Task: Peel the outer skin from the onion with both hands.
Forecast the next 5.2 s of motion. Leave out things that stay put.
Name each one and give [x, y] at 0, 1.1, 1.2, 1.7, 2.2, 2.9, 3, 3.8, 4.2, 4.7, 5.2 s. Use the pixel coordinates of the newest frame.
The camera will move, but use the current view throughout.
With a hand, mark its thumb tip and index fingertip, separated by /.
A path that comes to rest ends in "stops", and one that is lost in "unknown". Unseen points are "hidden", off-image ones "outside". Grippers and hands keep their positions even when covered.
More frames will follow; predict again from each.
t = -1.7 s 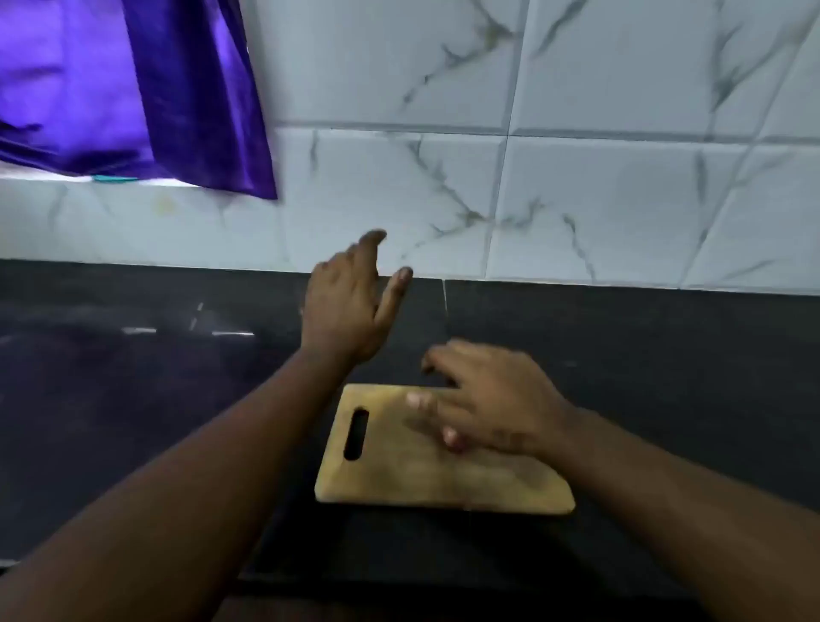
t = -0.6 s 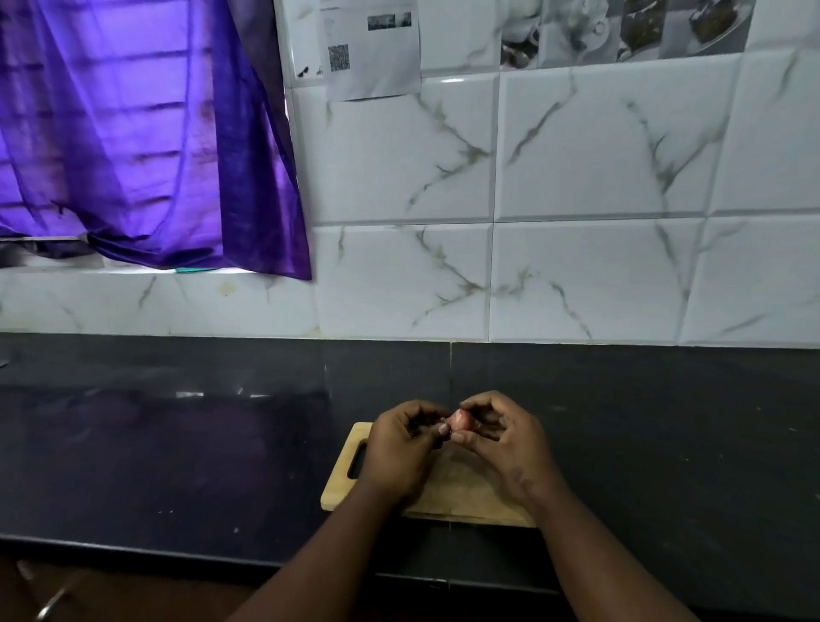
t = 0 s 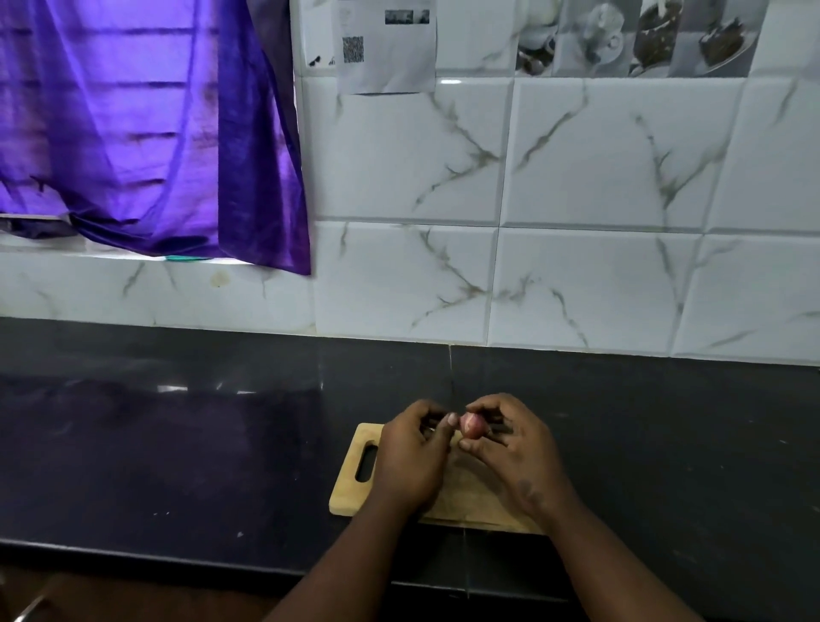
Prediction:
right hand: [461, 448]/[468, 415] [447, 455]/[472, 437] [446, 453]/[472, 437] [460, 438]/[459, 409] [465, 425]/[468, 415] [466, 424]/[467, 409] [457, 442]/[466, 413] [457, 447]/[469, 422] [461, 438]/[466, 411] [467, 426]/[472, 418] [464, 456]/[479, 433]

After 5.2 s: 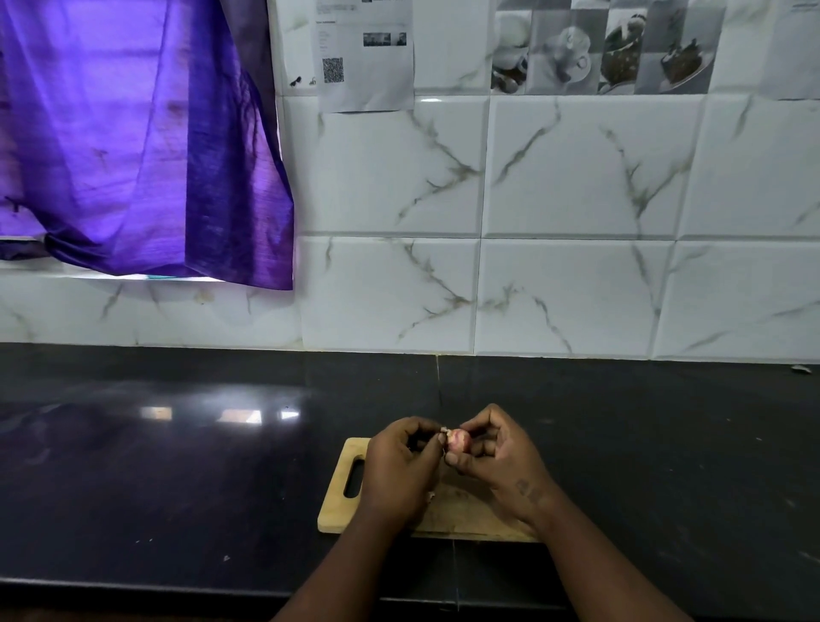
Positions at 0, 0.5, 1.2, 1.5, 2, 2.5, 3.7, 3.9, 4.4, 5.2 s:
left hand: [437, 437]/[446, 433] [441, 434]/[442, 438] [436, 430]/[441, 436] [433, 431]/[439, 437] [432, 433]/[436, 438] [421, 431]/[427, 436] [443, 441]/[448, 432] [435, 435]/[440, 437] [436, 430]/[439, 438] [442, 435]/[448, 443]
right hand: [452, 468]/[466, 443] [461, 432]/[454, 418] [467, 430]/[450, 429] [451, 445]/[448, 426] [467, 429]/[451, 436] [458, 442]/[451, 420] [450, 450]/[449, 429] [456, 448]/[454, 425] [458, 454]/[461, 429] [453, 468]/[460, 439]

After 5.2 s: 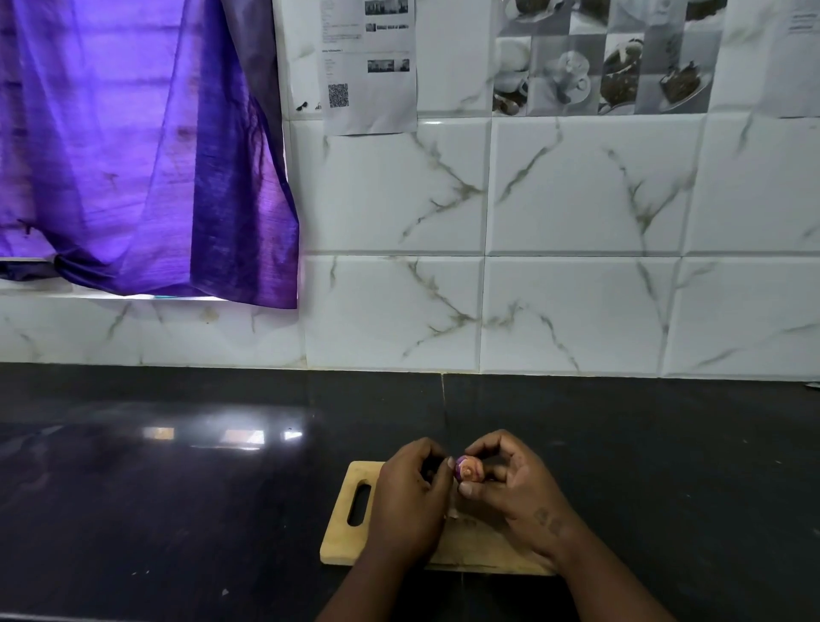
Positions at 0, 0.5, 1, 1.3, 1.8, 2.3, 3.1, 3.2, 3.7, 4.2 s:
left hand: [449, 460]/[455, 468] [441, 464]/[451, 461] [452, 456]/[460, 437] [446, 467]/[458, 460] [459, 462]/[460, 444] [451, 466]/[456, 472] [456, 469]/[459, 463] [454, 468]/[457, 462] [452, 469]/[454, 469] [452, 457]/[461, 452]
right hand: [461, 494]/[468, 464] [462, 486]/[468, 455] [468, 472]/[468, 442] [465, 480]/[464, 448] [466, 482]/[464, 450] [466, 490]/[464, 450] [463, 497]/[471, 466] [465, 498]/[473, 468] [461, 494]/[470, 474] [462, 489]/[471, 466]

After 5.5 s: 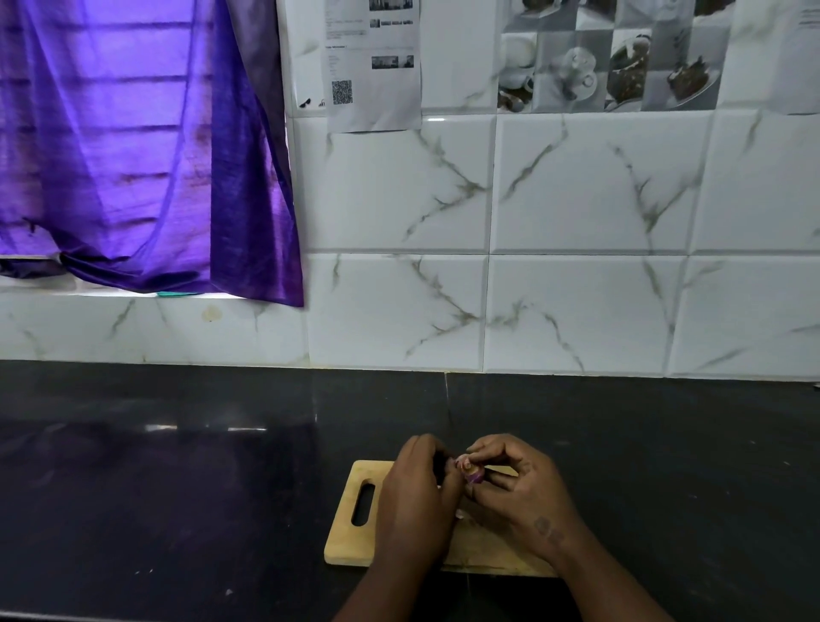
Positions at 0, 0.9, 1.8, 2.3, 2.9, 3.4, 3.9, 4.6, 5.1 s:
left hand: [453, 458]/[453, 460] [463, 460]/[468, 456] [459, 464]/[466, 450] [468, 462]/[469, 458] [459, 464]/[455, 467] [464, 456]/[465, 455] [460, 467]/[464, 459] [457, 449]/[464, 438] [460, 464]/[468, 459]

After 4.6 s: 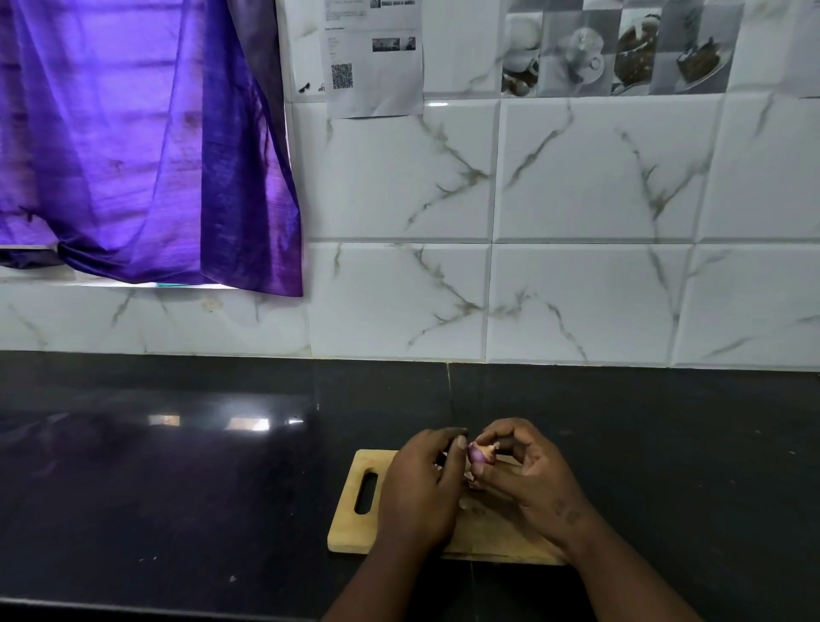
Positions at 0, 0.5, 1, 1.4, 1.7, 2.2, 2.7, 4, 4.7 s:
left hand: [461, 438]/[467, 427] [464, 453]/[471, 448] [464, 451]/[467, 435] [471, 451]/[470, 435] [464, 450]/[469, 435] [466, 450]/[466, 447] [462, 453]/[464, 454] [464, 449]/[472, 440] [466, 453]/[471, 441]

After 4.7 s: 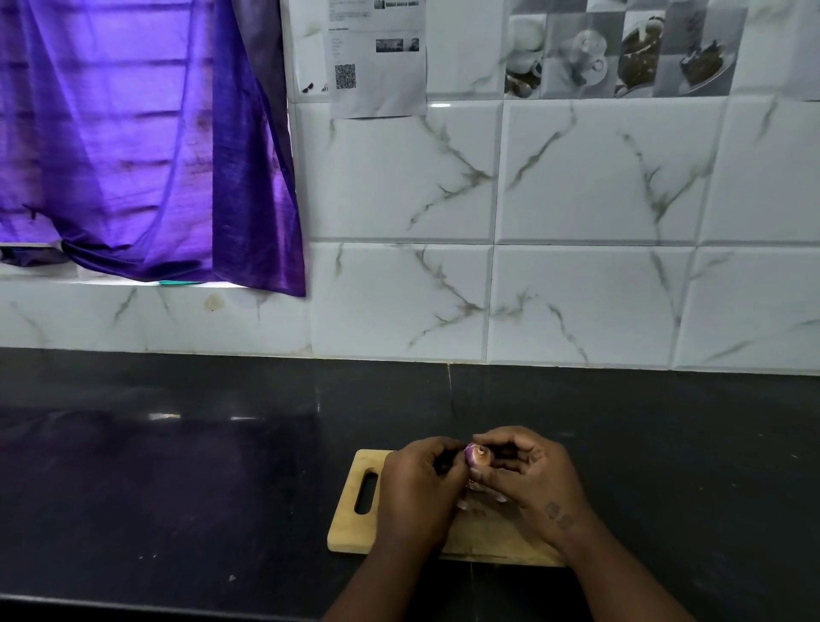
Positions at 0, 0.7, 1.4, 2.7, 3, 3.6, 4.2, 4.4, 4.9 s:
right hand: [474, 474]/[476, 442] [476, 464]/[476, 434] [475, 474]/[477, 445] [480, 459]/[481, 438] [476, 461]/[483, 441] [476, 464]/[485, 442] [483, 459]/[489, 437] [481, 455]/[484, 426] [476, 464]/[482, 437]

